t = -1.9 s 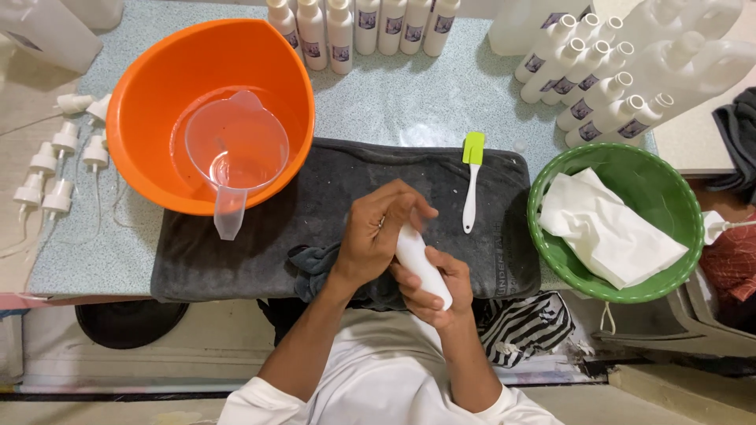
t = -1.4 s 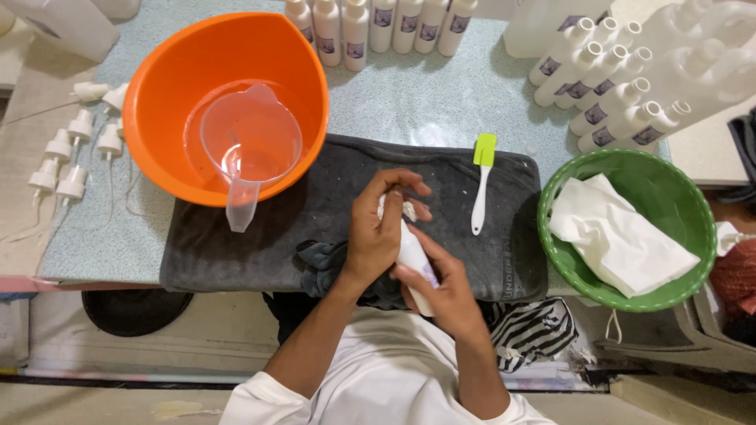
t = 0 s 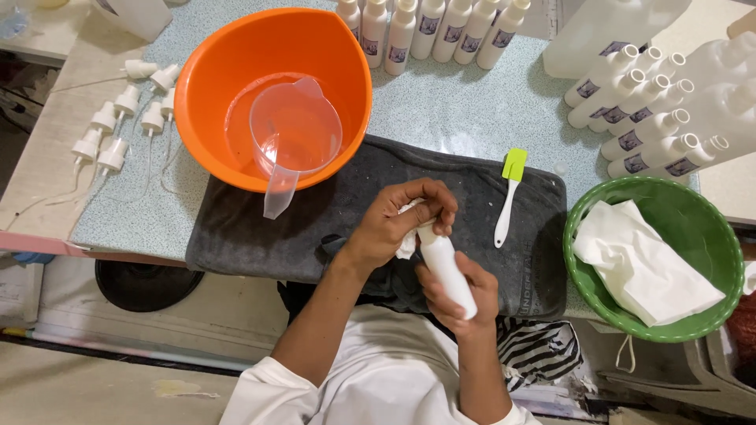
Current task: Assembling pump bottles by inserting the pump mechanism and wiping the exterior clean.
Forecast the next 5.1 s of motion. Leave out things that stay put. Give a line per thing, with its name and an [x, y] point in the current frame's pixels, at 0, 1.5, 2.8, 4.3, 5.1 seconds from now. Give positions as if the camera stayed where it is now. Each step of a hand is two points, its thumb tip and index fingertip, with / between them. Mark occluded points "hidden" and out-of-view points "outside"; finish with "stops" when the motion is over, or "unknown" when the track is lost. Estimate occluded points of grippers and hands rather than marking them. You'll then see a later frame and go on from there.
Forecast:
white bottle with spray pump: [445, 269] [449, 223] [485, 222] [456, 72] [445, 80]
crumpled white tissue: [408, 240] [441, 213] hidden [410, 246] [409, 250]
left hand: [441, 206]/[456, 208] [454, 213]/[446, 167] [503, 260]/[479, 185] [415, 245]/[422, 243] [417, 246]/[424, 245]
right hand: [462, 241]/[427, 271] [456, 239]/[458, 200] [526, 229]/[509, 184] [448, 83]/[469, 47] [432, 96]/[457, 64]

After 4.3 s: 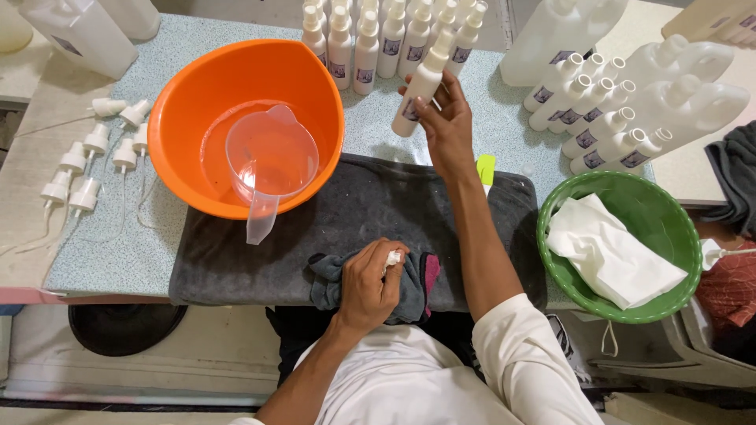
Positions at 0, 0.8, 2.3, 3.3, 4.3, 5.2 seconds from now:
white bottle with spray pump: [421, 90] [415, 97] [407, 98] [399, 75] [392, 66] [390, 64]
right hand: [414, 100]/[430, 66] [401, 113]/[421, 82] [397, 121]/[411, 121] [382, 137]/[385, 107] [371, 123]/[374, 100] [371, 117]/[371, 96]

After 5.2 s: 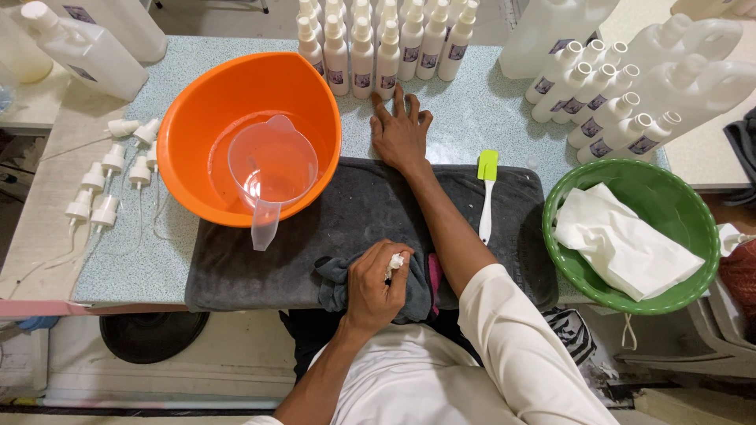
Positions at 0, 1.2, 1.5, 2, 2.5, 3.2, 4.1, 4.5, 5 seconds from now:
right hand: [373, 118]/[372, 98] [372, 117]/[373, 97] [372, 118]/[373, 97] [372, 118]/[373, 97] [383, 118]/[389, 100] [566, 61]/[592, 47] [564, 73]/[593, 59] [568, 79]/[586, 62] [565, 91]/[575, 72]

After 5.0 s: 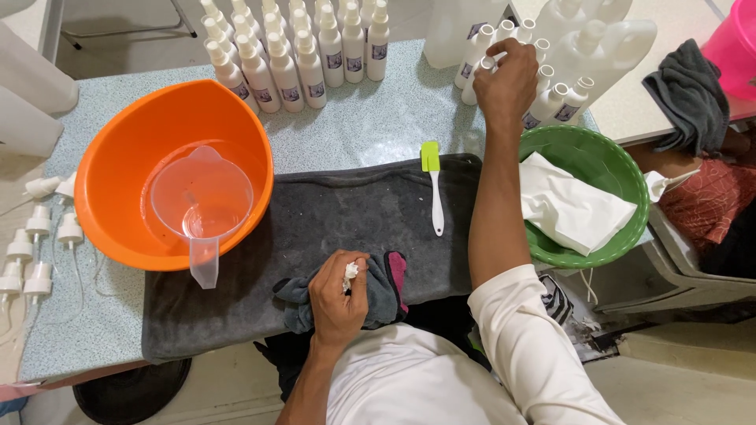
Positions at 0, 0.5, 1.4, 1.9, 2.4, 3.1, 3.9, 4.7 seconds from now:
crumpled white tissue: [351, 273] [351, 272] [429, 240] [527, 194] stops
uncapped white bottle: [476, 83] [475, 86] [350, 169] [344, 177] [339, 194] [365, 207] [402, 185] [374, 214]
gray and pink cloth: [344, 294] [344, 294] [344, 294] [344, 294] [353, 294] [333, 252] [350, 251] [349, 254]
left hand: [362, 261]/[366, 260] [360, 261]/[366, 261] [454, 243]/[450, 230] [554, 245]/[549, 202] [344, 289]/[346, 260] [312, 243]/[320, 221] [303, 255]/[320, 234] [344, 228]/[341, 216]
right hand: [486, 75]/[490, 56] [485, 68]/[496, 52] [348, 141]/[349, 128] [343, 147]/[342, 135] [359, 143]/[358, 114] [358, 177]/[322, 159] [377, 200]/[363, 153] [340, 186]/[304, 181]

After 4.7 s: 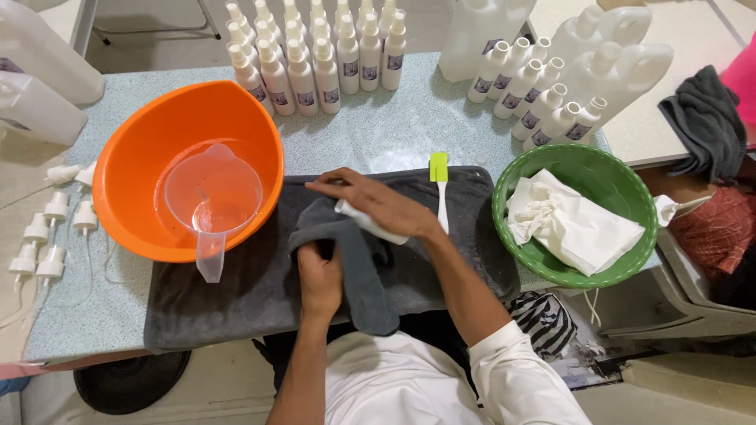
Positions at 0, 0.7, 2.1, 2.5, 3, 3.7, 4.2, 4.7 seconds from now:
uncapped white bottle: [373, 222] [384, 261] [397, 259] [394, 262] [397, 244] [389, 251] [379, 229] [375, 233]
left hand: [346, 234]/[344, 222] [334, 242]/[344, 251] [344, 220]/[350, 238] [334, 227]/[338, 257] [346, 226]/[354, 227] [336, 229]/[353, 229] [345, 236]/[360, 224] [352, 228]/[372, 225]
right hand: [344, 192]/[309, 185] [372, 285]/[372, 260] [374, 276]/[381, 242] [376, 284]/[379, 253] [382, 262]/[400, 224] [369, 261]/[384, 228] [380, 252]/[384, 214] [375, 258]/[385, 214]

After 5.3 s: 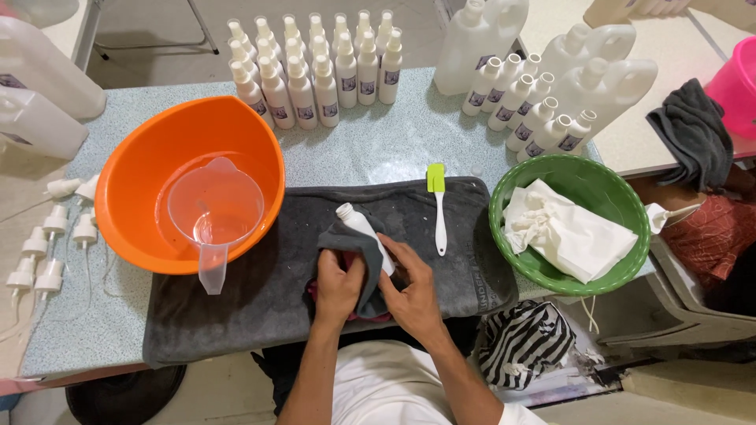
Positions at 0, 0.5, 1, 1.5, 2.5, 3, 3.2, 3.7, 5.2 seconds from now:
left hand: [361, 253]/[367, 234] [366, 255]/[365, 238] [360, 241]/[364, 227] [340, 220]/[355, 243] [342, 239]/[351, 223] [374, 258]/[386, 245] [375, 260]/[382, 246] [352, 250]/[362, 263] [352, 249]/[368, 247]
right hand: [377, 268]/[377, 237] [371, 267]/[371, 237] [366, 273]/[370, 244] [367, 275]/[368, 244] [388, 271]/[387, 243] [405, 269]/[383, 218] [394, 240]/[384, 193] [360, 241]/[353, 216] [381, 289]/[360, 237]

